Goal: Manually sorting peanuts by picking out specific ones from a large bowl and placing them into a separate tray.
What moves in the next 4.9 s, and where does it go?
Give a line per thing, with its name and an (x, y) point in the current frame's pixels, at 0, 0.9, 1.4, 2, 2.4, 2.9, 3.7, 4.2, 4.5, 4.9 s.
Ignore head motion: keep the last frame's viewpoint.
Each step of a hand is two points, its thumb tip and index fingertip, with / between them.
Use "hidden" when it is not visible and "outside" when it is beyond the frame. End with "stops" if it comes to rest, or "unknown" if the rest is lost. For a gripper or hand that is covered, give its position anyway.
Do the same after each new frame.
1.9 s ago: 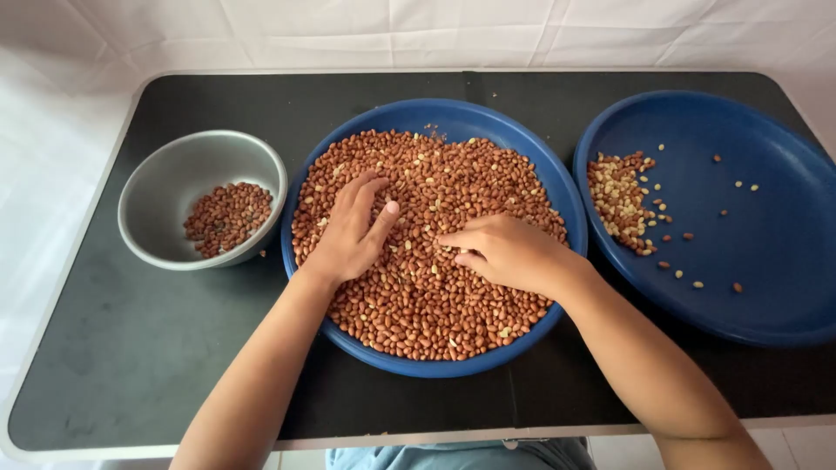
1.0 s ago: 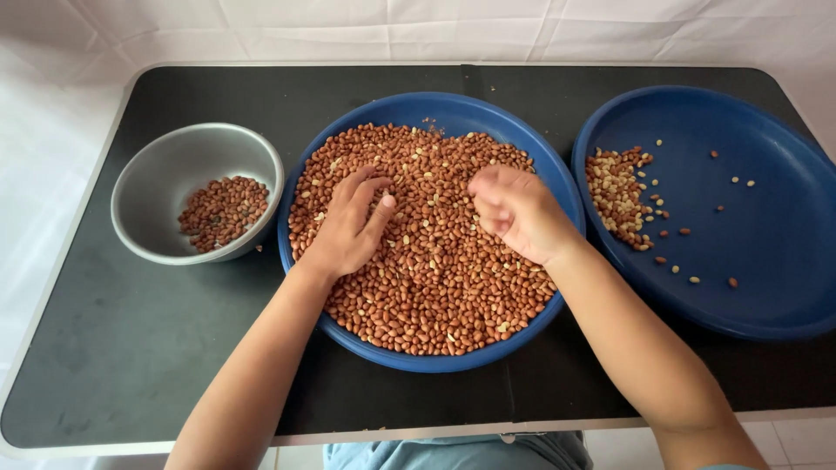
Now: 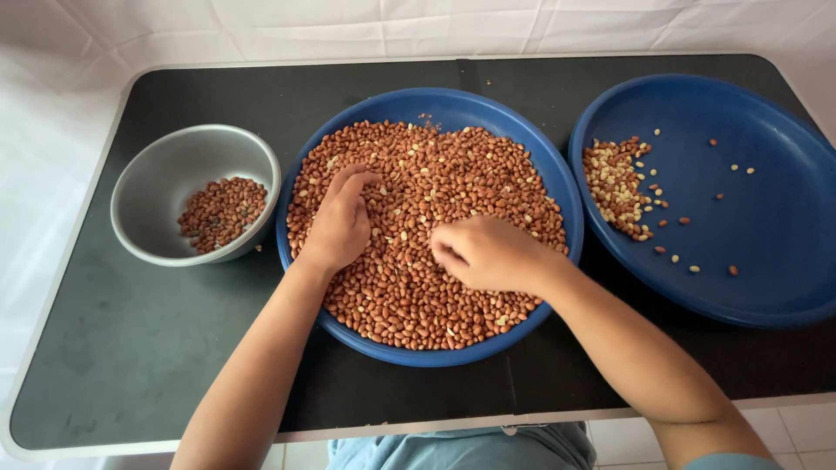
left hand: (355, 200)/(379, 177) (367, 197)/(379, 179) (366, 198)/(380, 181) (360, 205)/(387, 185) (360, 205)/(387, 187) (363, 204)/(387, 188) (366, 203)/(387, 188) (386, 203)/(387, 190) stops
right hand: (437, 258)/(439, 263) (474, 198)/(467, 202) (447, 246)/(437, 231) (508, 226)/(499, 229) (509, 266)/(508, 267) (474, 218)/(471, 214) (535, 135)/(522, 138) (522, 138)/(502, 146) (475, 255)/(464, 245) (468, 246)/(456, 235)

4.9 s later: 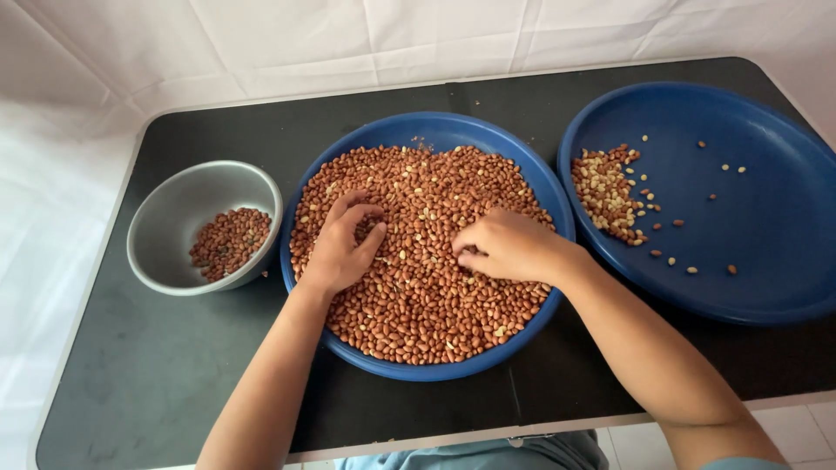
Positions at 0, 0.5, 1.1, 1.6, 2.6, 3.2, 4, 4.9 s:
left hand: (383, 222)/(383, 209) (410, 274)/(396, 209) (385, 240)/(392, 217) (391, 259)/(395, 211) (379, 248)/(389, 234) stops
right hand: (462, 260)/(450, 250) (465, 248)/(464, 241) (473, 235)/(489, 247) (476, 223)/(477, 223) (461, 289)/(455, 273) (504, 153)/(483, 169) (466, 257)/(459, 256) (428, 313)/(418, 302)

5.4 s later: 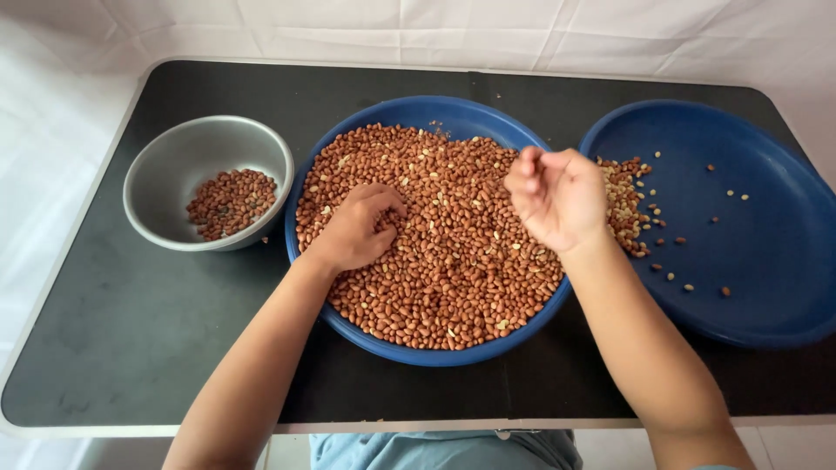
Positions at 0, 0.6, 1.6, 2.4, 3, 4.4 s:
left hand: (390, 230)/(404, 215) (406, 222)/(405, 215) (418, 227)/(405, 200) stops
right hand: (546, 156)/(527, 155) (501, 262)/(501, 261) (501, 265)/(486, 256) (481, 230)/(481, 242) (463, 268)/(464, 273) (522, 260)/(516, 251)

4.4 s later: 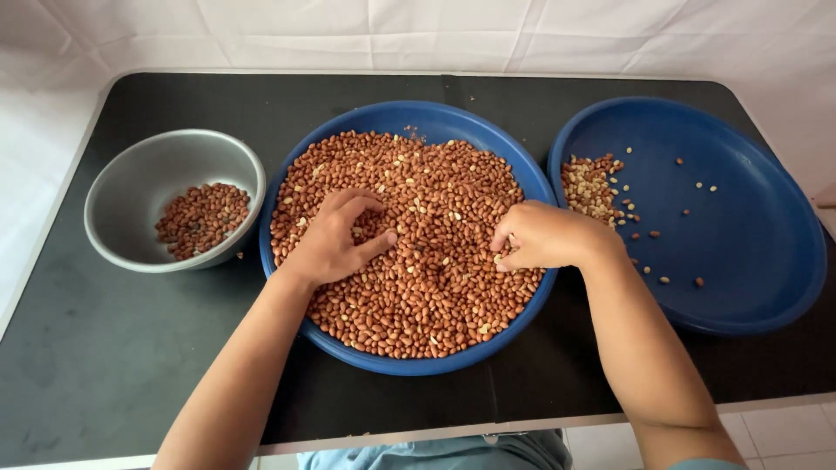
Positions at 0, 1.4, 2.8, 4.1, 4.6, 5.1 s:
right hand: (500, 262)/(494, 254) (529, 146)/(485, 147) (521, 235)/(510, 236) (472, 238)/(461, 229) (488, 189)/(478, 193) (642, 92)/(645, 128)

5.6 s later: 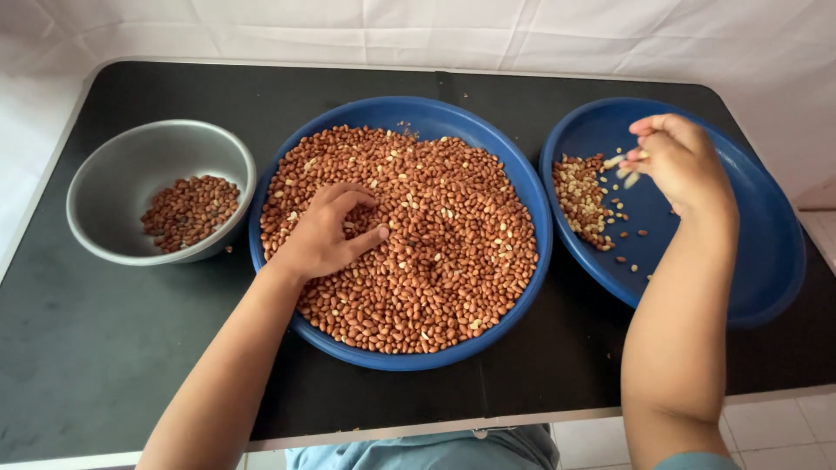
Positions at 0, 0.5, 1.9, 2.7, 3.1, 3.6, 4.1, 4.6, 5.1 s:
left hand: (385, 233)/(378, 207) (385, 234)/(376, 205) (371, 218)/(370, 203) (360, 210)/(367, 195) (355, 206)/(376, 190) (371, 208)/(365, 202) (398, 285)/(402, 261) (387, 265)/(390, 252) (382, 259)/(391, 241)
right hand: (652, 136)/(630, 133) (628, 149)/(616, 123) (451, 247)/(435, 218) (461, 247)/(445, 225) (471, 257)/(456, 231) (482, 228)/(463, 218) (451, 255)/(445, 239) stops

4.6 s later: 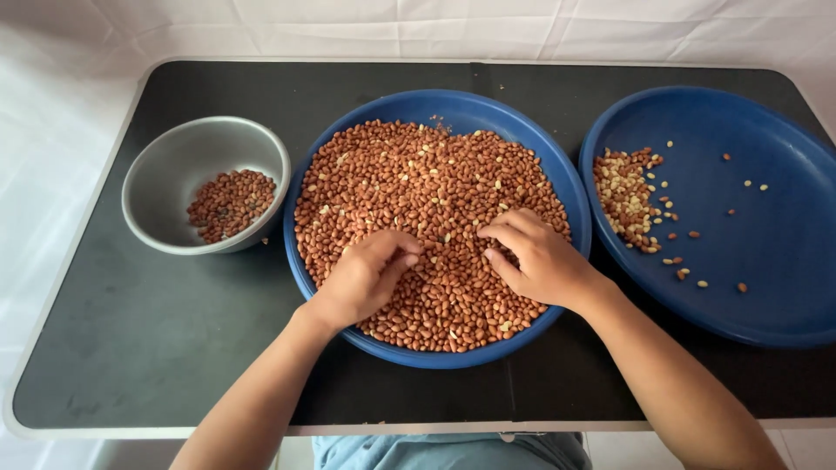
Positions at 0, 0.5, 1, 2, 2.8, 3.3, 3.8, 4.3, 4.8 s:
left hand: (416, 262)/(419, 248) (411, 256)/(420, 238) (387, 228)/(400, 226) (407, 247)/(415, 236) (395, 285)/(414, 270) (412, 298)/(424, 284) (419, 299)/(422, 294) (413, 263)/(416, 254) (355, 214)/(362, 206)

